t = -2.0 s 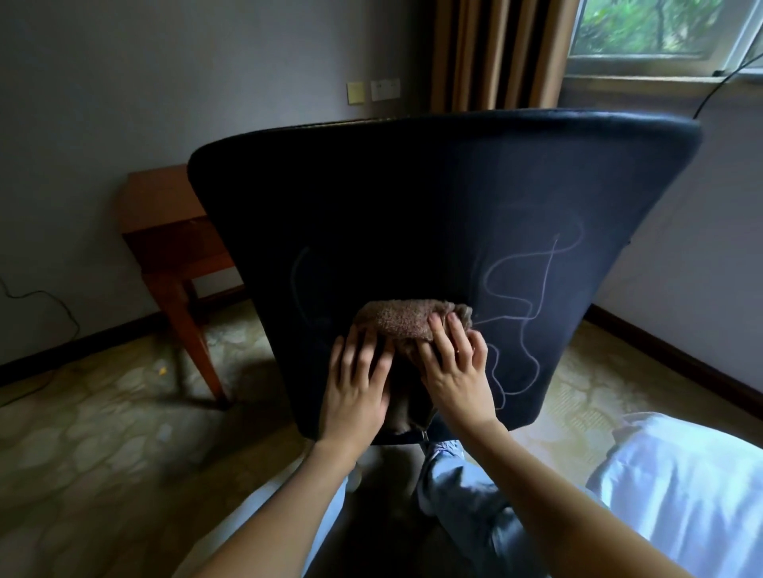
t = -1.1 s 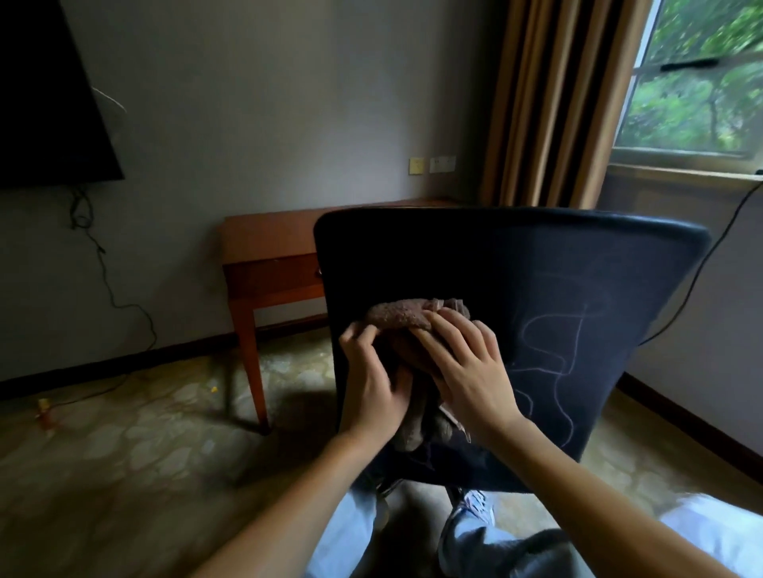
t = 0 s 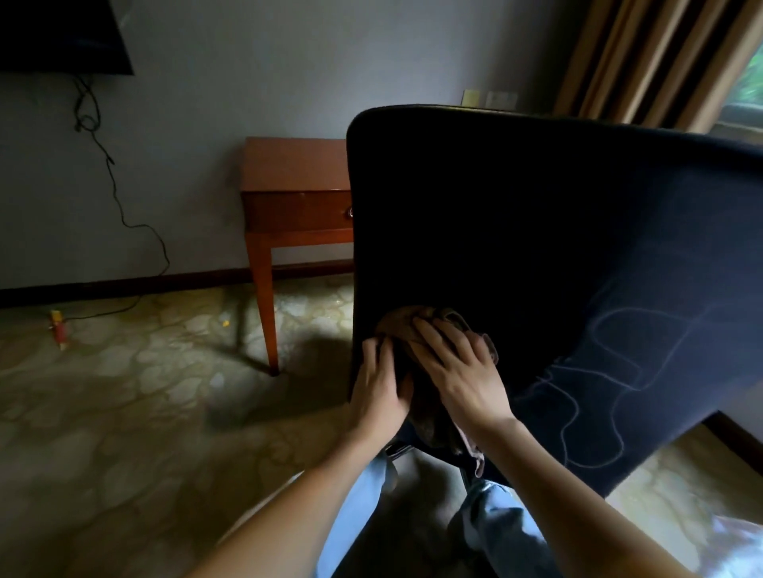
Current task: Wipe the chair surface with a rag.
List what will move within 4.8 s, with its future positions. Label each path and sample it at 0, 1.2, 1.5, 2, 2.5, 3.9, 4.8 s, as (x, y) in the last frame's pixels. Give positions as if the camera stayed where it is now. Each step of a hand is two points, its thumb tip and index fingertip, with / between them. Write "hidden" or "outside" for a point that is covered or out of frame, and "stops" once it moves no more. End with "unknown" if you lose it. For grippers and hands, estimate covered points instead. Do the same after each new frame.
brown rag: (417, 364) (420, 354) (395, 269) (396, 288) (403, 341) (413, 439) (413, 470)
left hand: (410, 377)/(392, 344) (391, 373)/(392, 324) (409, 292)/(366, 229) (402, 304)/(366, 247) (390, 369)/(380, 313) (395, 474)/(399, 440) (390, 503)/(396, 454)
right hand: (436, 362)/(416, 328) (440, 355)/(428, 312) (408, 270)/(395, 208) (408, 292)/(395, 242) (420, 338)/(408, 303) (440, 478)/(424, 430) (422, 518)/(419, 476)

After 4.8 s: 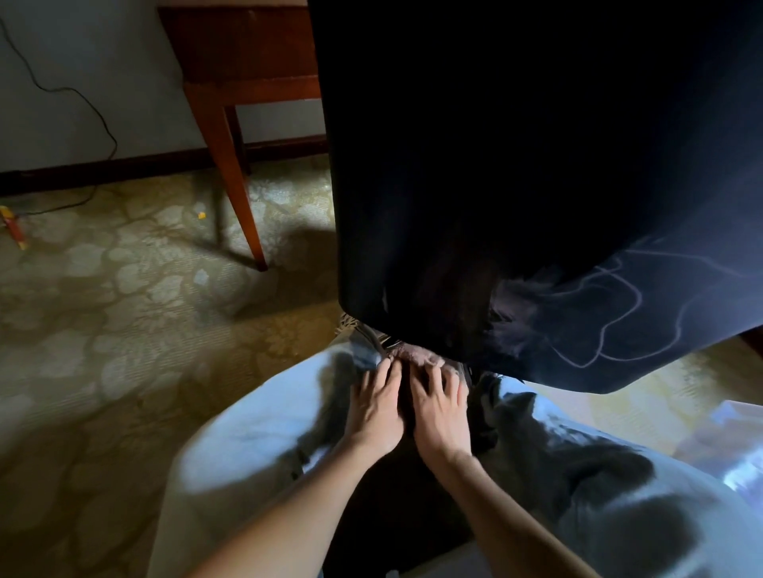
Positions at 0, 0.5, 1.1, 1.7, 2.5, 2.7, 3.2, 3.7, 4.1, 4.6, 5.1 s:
brown rag: (412, 367) (470, 354) (579, 342) (640, 350) outside outside outside outside outside (690, 310) (593, 344)
left hand: (387, 401)/(394, 352) (439, 375)/(449, 330) (571, 238)/(637, 234) (676, 174)/(739, 163) unknown
right hand: (422, 413)/(419, 373) (476, 390)/(483, 338) (680, 318)/(656, 274) outside/(675, 279) unknown

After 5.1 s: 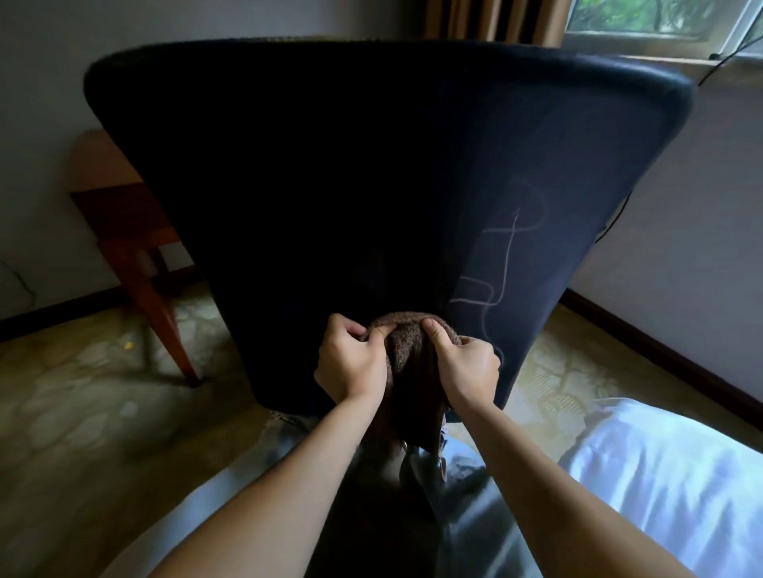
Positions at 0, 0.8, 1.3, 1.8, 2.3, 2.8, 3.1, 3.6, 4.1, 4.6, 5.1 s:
brown rag: (411, 379) (393, 417) (386, 434) (380, 451) (357, 467) (292, 434) (273, 411) (281, 419) (298, 443) (326, 461) (331, 452)
left hand: (384, 319)/(360, 334) (369, 374)/(354, 383) (364, 396)/(350, 406) (370, 418)/(353, 426) (345, 429)/(324, 444) (277, 393)/(254, 414) (255, 368)/(233, 388) (267, 383)/(251, 399) (288, 407)/(271, 423) (312, 428)/(295, 440) (310, 410)/(305, 418)
right hand: (431, 316)/(456, 364) (414, 369)/(422, 405) (403, 390)/(412, 423) (395, 411)/(406, 443) (368, 422)/(385, 450) (312, 390)/(322, 421) (294, 366)/(300, 399) (300, 380)/(307, 411) (314, 404)/(321, 431) (340, 425)/(353, 445) (348, 407)/(369, 441)

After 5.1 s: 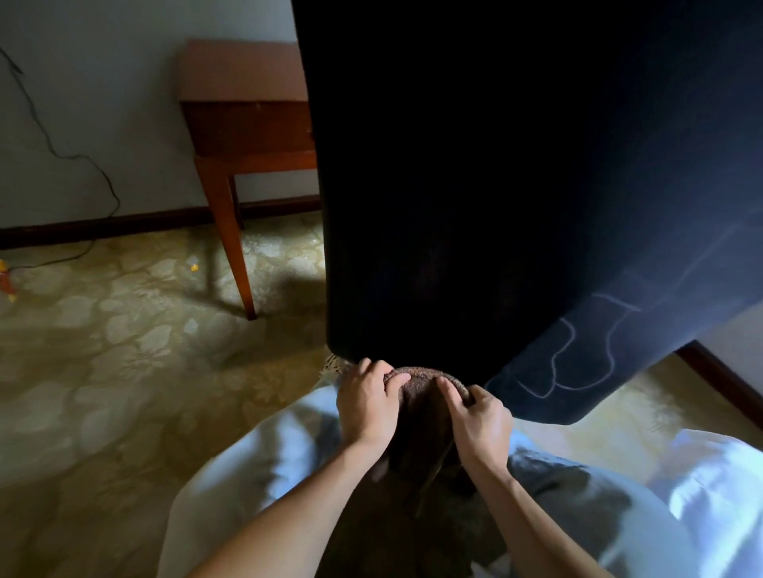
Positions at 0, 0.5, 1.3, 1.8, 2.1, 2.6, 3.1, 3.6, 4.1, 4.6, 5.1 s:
brown rag: (421, 417) (509, 393) (746, 326) outside outside outside outside outside (663, 256) (585, 309) (533, 348)
black swivel chair: (507, 197) (507, 197) (507, 197) (507, 197) (487, 244) (486, 243) (483, 245) (482, 234) (484, 224) (489, 221) (489, 221)
left hand: (403, 370)/(394, 377) (485, 327)/(468, 338) outside/(739, 186) outside outside outside outside outside (712, 78)/(603, 97) (589, 188)/(522, 196) (520, 261)/(479, 272)
right hand: (447, 377)/(465, 417) (548, 334)/(558, 358) outside outside outside outside outside outside outside (694, 285)/(690, 241) (611, 337)/(592, 302)

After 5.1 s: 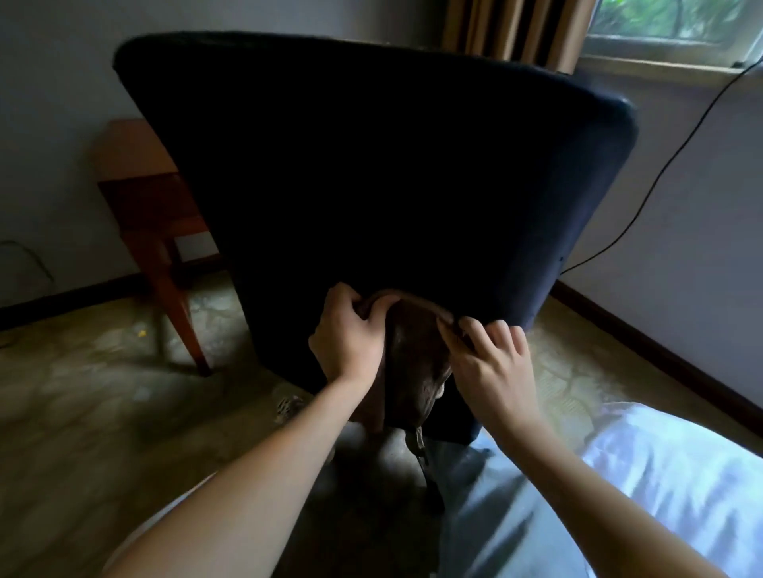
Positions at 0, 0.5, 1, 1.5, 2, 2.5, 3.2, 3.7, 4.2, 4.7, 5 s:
brown rag: (410, 360) (399, 390) (384, 404) (378, 421) (373, 439) (375, 446) (411, 425) (440, 409) (471, 367) (517, 312) (553, 284)
black swivel chair: (370, 244) (370, 244) (370, 244) (370, 244) (370, 244) (370, 244) (370, 244) (370, 244) (370, 244) (370, 244) (355, 275)
left hand: (387, 290)/(358, 304) (376, 339)/(357, 350) (370, 364)/(354, 371) (365, 388)/(352, 397) (358, 414)/(346, 421) (366, 423)/(350, 430) (409, 388)/(391, 394) (439, 351)/(414, 367) (474, 279)/(439, 295) (531, 182)/(480, 215) (581, 129)/(507, 180)
right hand: (470, 339)/(449, 314) (441, 387)/(430, 363) (399, 419)/(403, 392) (391, 423)/(398, 402) (378, 431)/(377, 426) (381, 448)/(385, 436) (429, 431)/(439, 404) (468, 403)/(476, 377) (512, 349)/(518, 308) (581, 263)/(600, 213) (633, 190)/(673, 136)

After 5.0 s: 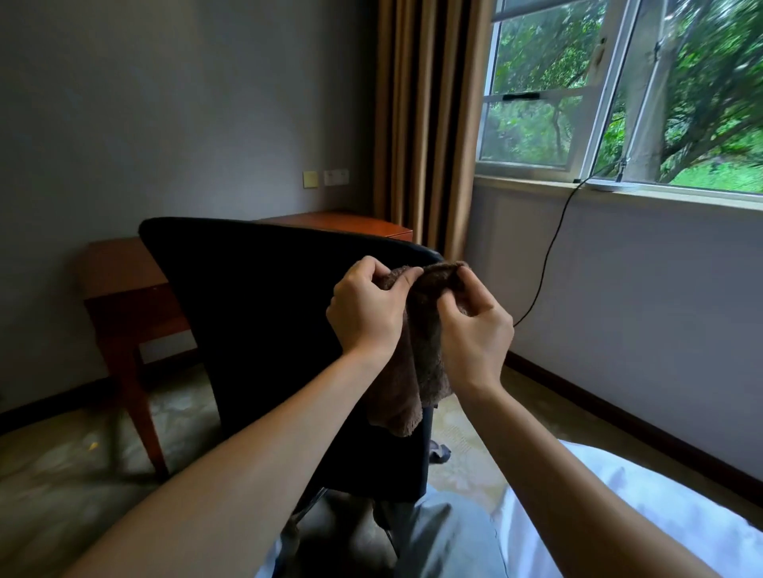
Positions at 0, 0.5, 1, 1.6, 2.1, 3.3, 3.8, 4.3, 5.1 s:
brown rag: (420, 343) (407, 327) (409, 378) (415, 423) (411, 439) (362, 427) (322, 374) (359, 369) (310, 362)
black swivel chair: (308, 352) (308, 351) (312, 340) (317, 323) (315, 309) (324, 322) (323, 347) (331, 342) (362, 342)
left hand: (416, 263)/(386, 289) (405, 252)/(376, 281) (406, 321)/(383, 338) (405, 382)/(390, 395) (400, 411)/(389, 423) (350, 384)/(340, 400) (310, 312)/(296, 331) (348, 311)/(335, 334) (294, 299)/(280, 322)
right hand: (447, 290)/(463, 262) (414, 289)/(452, 248) (415, 356)/(442, 332) (423, 404)/(438, 389) (423, 432)/(432, 417) (373, 401)/(380, 382) (337, 334)/(343, 312) (377, 327)/(384, 309) (332, 315)/(335, 297)

